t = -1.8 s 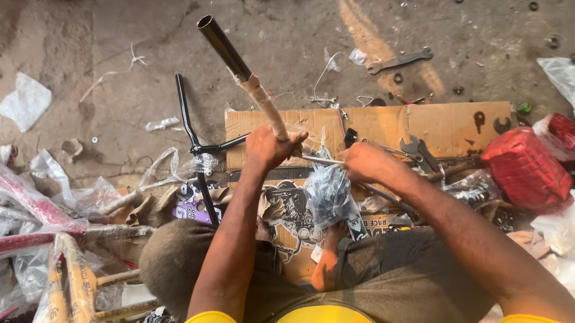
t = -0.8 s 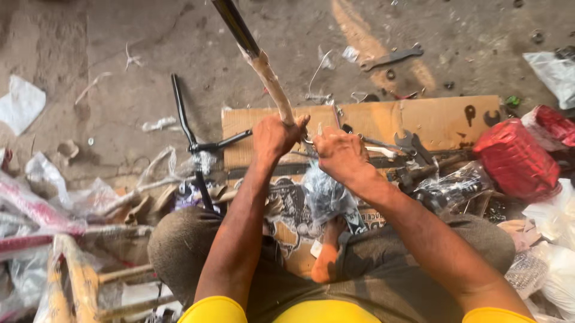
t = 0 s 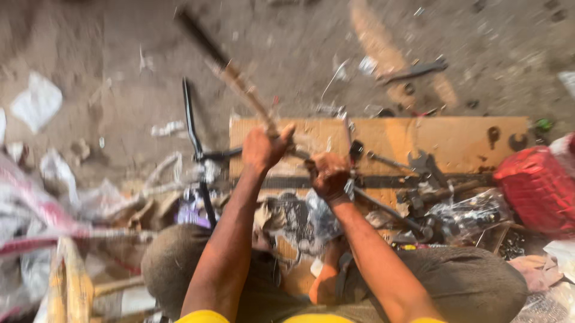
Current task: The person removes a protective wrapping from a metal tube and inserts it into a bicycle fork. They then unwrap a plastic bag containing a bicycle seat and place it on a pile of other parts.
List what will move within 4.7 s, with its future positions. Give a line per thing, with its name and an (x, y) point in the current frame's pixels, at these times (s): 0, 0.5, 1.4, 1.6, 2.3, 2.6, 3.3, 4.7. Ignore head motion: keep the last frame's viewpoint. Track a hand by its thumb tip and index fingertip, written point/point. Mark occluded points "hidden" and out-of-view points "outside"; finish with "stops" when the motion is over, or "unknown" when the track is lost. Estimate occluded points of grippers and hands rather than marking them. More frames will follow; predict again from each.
paper-wrapped handlebar with stem: (274, 135) (294, 140) (306, 144) (299, 145) (307, 146) (298, 143) (307, 141) (295, 147)
long silver ring spanner: (316, 161) (354, 161) (342, 180) (337, 181) (374, 158) (375, 181) (365, 171) (345, 181)
left hand: (295, 127)/(288, 141) (314, 139)/(305, 150) (326, 144)/(308, 160) (322, 138)/(310, 157) (314, 158)/(315, 150) (316, 143)/(309, 154) (324, 143)/(313, 153) (314, 147)/(304, 159)
right hand: (310, 157)/(318, 160) (338, 165)/(345, 165) (334, 175)/(342, 179) (334, 178)/(340, 181) (361, 155)/(372, 161) (352, 179)/(360, 182) (344, 170)/(359, 175) (332, 183)/(327, 177)

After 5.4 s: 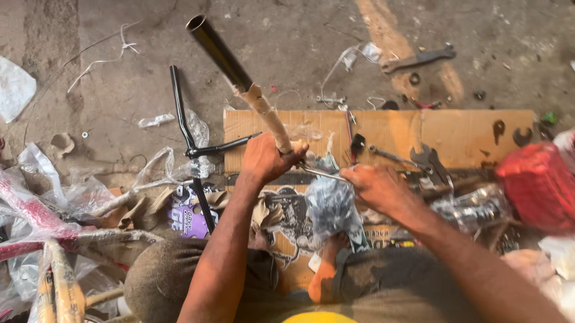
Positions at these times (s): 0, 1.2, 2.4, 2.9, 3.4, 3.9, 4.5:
paper-wrapped handlebar with stem: (286, 150) (307, 149) (290, 158) (298, 156) (291, 153) (285, 159) (281, 148)
long silver ring spanner: (341, 179) (375, 169) (321, 188) (366, 176) (347, 183) (337, 192) (317, 176)
left hand: (307, 147)/(295, 160) (324, 149)/(312, 158) (311, 160)/(299, 166) (318, 157)/(305, 164) (314, 151)/(300, 160) (307, 155)/(287, 160) (304, 147)/(293, 155)
right hand: (352, 182)/(348, 179) (342, 173)/(340, 170) (309, 187)/(309, 177) (336, 178)/(331, 176) (367, 190)/(365, 184) (346, 195)/(342, 187) (308, 178)/(303, 166)

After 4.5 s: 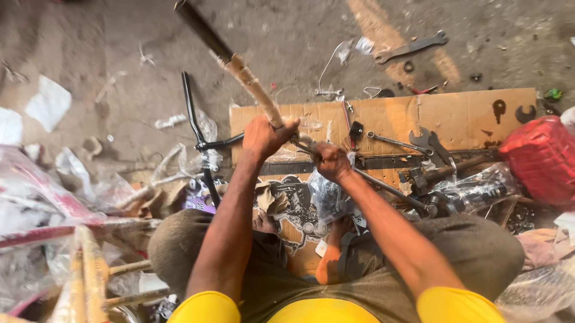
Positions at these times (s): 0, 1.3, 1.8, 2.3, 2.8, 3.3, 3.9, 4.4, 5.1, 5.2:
paper-wrapped handlebar with stem: (279, 125) (309, 152) (312, 156) (305, 144) (311, 164) (307, 158) (307, 155) (312, 155) stops
long silver ring spanner: (316, 153) hidden (279, 175) stops
left hand: (299, 121)/(291, 132) (209, 110)/(232, 107) (230, 102)/(251, 95) (226, 83)/(248, 79) (220, 113)/(245, 106) (220, 109)/(242, 102) (223, 102)/(245, 101) (228, 96)/(250, 98) (227, 94)/(251, 89) (227, 95)/(250, 90)
right hand: (308, 155)/(303, 144) (318, 166)/(292, 172) (309, 153)/(293, 157) (313, 139)/(299, 148) (308, 156)/(295, 162) (308, 147)/(290, 154) (292, 159)/(279, 169) (293, 150)/(292, 145) (309, 144)/(297, 146) (310, 145)/(304, 141)

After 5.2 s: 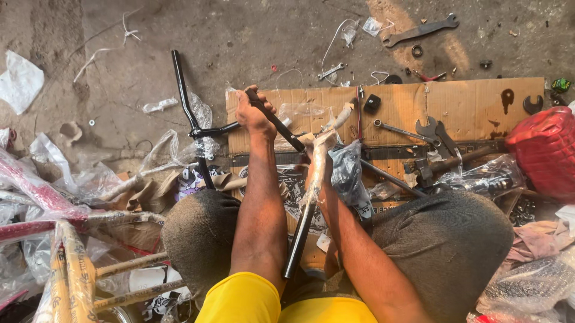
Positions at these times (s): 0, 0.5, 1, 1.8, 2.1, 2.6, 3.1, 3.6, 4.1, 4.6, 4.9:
paper-wrapped handlebar with stem: (320, 146) (321, 147) (328, 145) (343, 143) (342, 143) (338, 145) (336, 140) (336, 135) (328, 134) (315, 108) (310, 122)
left hand: (226, 78)/(252, 73) (228, 80)/(252, 75) (232, 83)/(256, 77) (239, 82)/(263, 79) (235, 83)/(260, 78) (236, 86)/(259, 78) (235, 90)/(260, 82) (231, 94)/(257, 85) (218, 90)/(250, 86) (233, 77)/(243, 86) (237, 97)/(241, 99)
right hand: (316, 135)/(309, 131) (311, 137)/(304, 136) (298, 144)/(303, 132) (307, 152)/(306, 147) (298, 153)/(310, 143) (297, 149)/(300, 147) (296, 159)/(294, 155) (303, 154)/(305, 129) (330, 125)/(310, 130) (333, 91)/(340, 94) (358, 101)/(359, 80)

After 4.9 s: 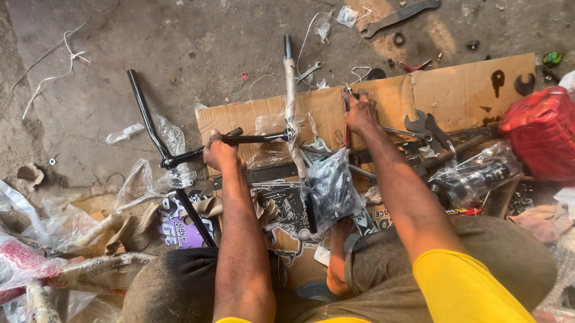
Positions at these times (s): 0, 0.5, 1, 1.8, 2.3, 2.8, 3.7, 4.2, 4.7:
bare black handlebar with stem: (170, 162) (170, 162) (169, 161) (300, 124) (333, 168) (307, 197) (315, 192) stops
left hand: (206, 120)/(211, 121) (182, 141)/(193, 133) (192, 132)/(197, 131) (263, 152)/(276, 142) (312, 171)/(284, 136) (208, 157)/(224, 150) (213, 136)/(237, 122) (218, 135)/(233, 117) (219, 136)/(237, 114)
right hand: (340, 107)/(339, 82) (444, 154)/(454, 156) (353, 130)/(347, 113) (380, 189)/(352, 138) (334, 156)/(320, 155) (302, 190)/(293, 189) (305, 182)/(293, 190) (294, 193)/(283, 209) (306, 191)/(292, 204)

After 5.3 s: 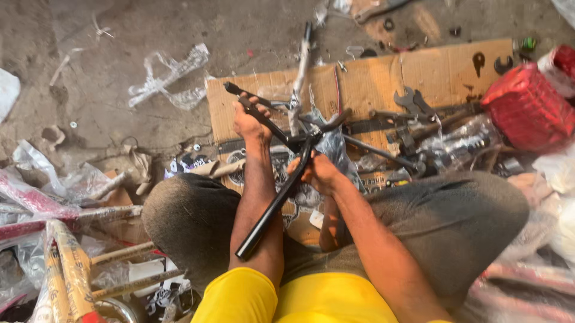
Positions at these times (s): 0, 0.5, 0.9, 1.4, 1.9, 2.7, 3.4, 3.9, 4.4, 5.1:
paper-wrapped handlebar with stem: (295, 107) (295, 107) (295, 107) (295, 107) (290, 100) (169, 113) stops
bare black handlebar with stem: (309, 141) (311, 141) (308, 142) (292, 98) (287, 112) (165, 129) stops
clear plastic bag of small parts: (332, 148) (332, 148) (332, 148) (332, 148) (332, 148) (332, 148) (327, 133) (333, 124) (318, 129) (320, 146)
left hand: (223, 91)/(239, 77) (229, 85)/(245, 80) (254, 87)/(245, 85) (231, 94)/(212, 89) (230, 102)/(223, 101) (194, 98)/(192, 95) (352, 128)/(340, 97) (349, 114)/(341, 110) (337, 114)/(325, 125) (312, 156)/(309, 155)
right hand: (292, 139)/(284, 154) (291, 150)/(286, 155) (305, 143)/(300, 145) (277, 113)/(281, 109) (276, 134)/(296, 115) (217, 132)/(220, 135) (349, 115)/(339, 118) (354, 98)/(359, 96) (340, 101)/(341, 102) (329, 108)/(327, 100)

